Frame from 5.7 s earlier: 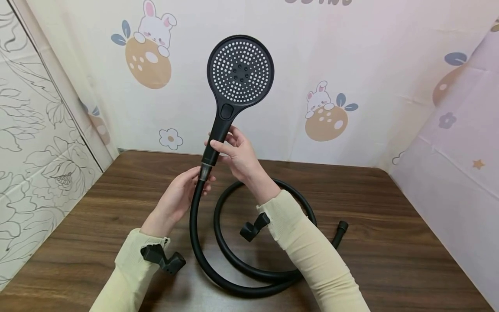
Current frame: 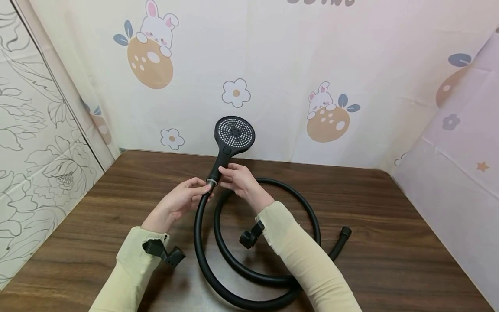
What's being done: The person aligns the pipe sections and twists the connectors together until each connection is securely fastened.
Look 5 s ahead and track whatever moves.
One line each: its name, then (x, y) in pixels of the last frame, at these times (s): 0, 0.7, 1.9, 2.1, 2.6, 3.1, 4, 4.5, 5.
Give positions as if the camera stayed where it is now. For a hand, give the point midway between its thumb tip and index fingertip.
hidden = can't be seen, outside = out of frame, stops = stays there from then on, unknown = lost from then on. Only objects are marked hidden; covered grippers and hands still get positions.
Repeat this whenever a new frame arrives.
black shower head: (230, 144) (229, 150) (224, 163) (222, 165) (221, 166) stops
left hand: (215, 188) (217, 195) (213, 204) (212, 205) (212, 206) (211, 206) (209, 209) (209, 211) (209, 213)
right hand: (227, 166) (228, 172) (224, 184) (223, 185) (223, 186) (222, 187) (221, 190) stops

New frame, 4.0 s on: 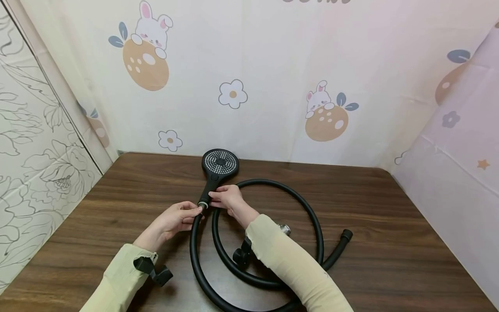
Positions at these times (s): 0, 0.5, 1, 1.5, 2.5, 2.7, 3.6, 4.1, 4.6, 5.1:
left hand: (207, 211) (207, 213) (206, 215) (204, 214) (225, 207) (234, 209) (265, 216) (278, 223) (286, 223) (288, 224)
right hand: (219, 191) (218, 194) (218, 195) (226, 191) (261, 186) (269, 188) (296, 194) (309, 200) (322, 206) (333, 213)

